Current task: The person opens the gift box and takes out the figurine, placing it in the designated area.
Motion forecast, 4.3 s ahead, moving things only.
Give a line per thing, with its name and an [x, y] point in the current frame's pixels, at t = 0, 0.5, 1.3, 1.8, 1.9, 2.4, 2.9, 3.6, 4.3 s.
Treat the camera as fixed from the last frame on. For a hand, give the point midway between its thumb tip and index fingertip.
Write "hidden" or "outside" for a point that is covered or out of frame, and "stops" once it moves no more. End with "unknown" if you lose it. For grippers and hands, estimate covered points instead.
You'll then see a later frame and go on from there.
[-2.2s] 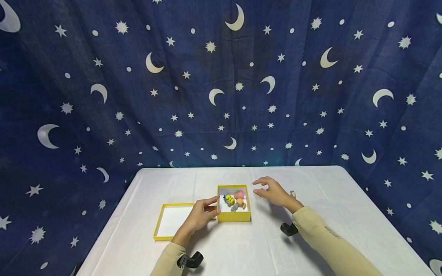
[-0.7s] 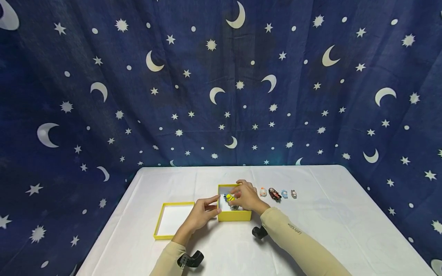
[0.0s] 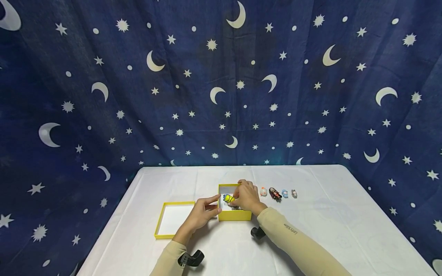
yellow and blue minion figurine: [229, 199] [229, 195] [237, 180] [239, 182] [240, 181] [240, 178] [244, 176] [249, 179] [262, 179]
right hand: [233, 203] [232, 197] [238, 177] [237, 176] [237, 176] [238, 175] [243, 174] [249, 177] [263, 178]

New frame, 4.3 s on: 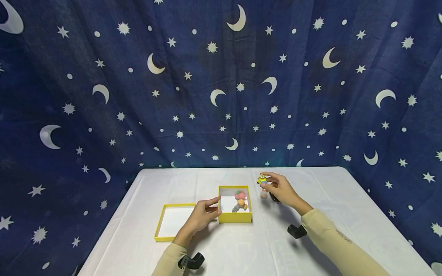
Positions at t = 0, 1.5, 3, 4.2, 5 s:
yellow and blue minion figurine: [262, 181] [288, 185] [304, 192] stops
right hand: [263, 179] [290, 183] [306, 192] [303, 185] [289, 183]

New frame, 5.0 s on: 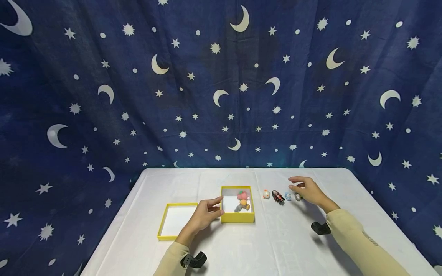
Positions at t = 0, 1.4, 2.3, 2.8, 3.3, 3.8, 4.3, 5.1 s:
right hand: [291, 183] [262, 191] [243, 196] [238, 202] [237, 208] stops

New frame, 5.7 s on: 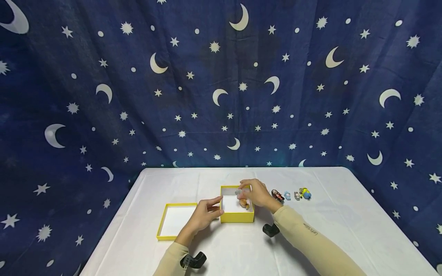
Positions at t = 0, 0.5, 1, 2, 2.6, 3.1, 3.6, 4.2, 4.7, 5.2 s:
small gray figurine: [240, 192] [243, 187] [250, 183] [266, 187] [270, 197] [271, 204] stops
right hand: [240, 193] [242, 186] [246, 182] [266, 187] [270, 199] [271, 206] [270, 209] stops

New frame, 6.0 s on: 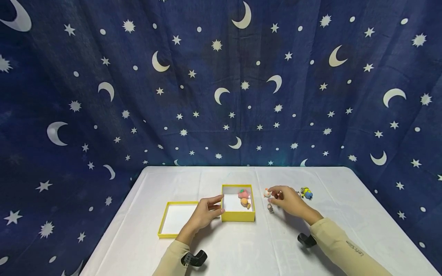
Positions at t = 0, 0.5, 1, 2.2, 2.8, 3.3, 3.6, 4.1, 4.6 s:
peach-orange figurine: [245, 202] [245, 202] [245, 202] [245, 202] [242, 183] [245, 182] [247, 183] [249, 185] [255, 187]
right hand: [270, 197] [259, 194] [246, 197] [244, 202] [241, 183] [243, 184] [246, 185] [249, 187] [254, 188]

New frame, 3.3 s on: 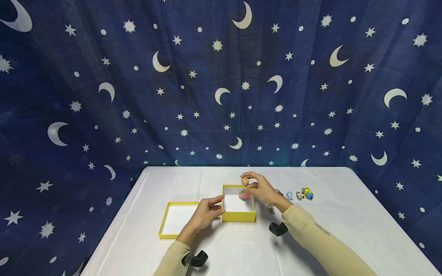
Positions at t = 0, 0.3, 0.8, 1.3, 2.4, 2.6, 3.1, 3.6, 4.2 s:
peach-orange figurine: [246, 182] [247, 183] [250, 185] [255, 187] [271, 189] [274, 190] [297, 215] [297, 215] [299, 211]
right hand: [244, 185] [247, 185] [249, 187] [254, 189] [270, 191] [274, 192] [281, 198] [294, 207] [297, 212]

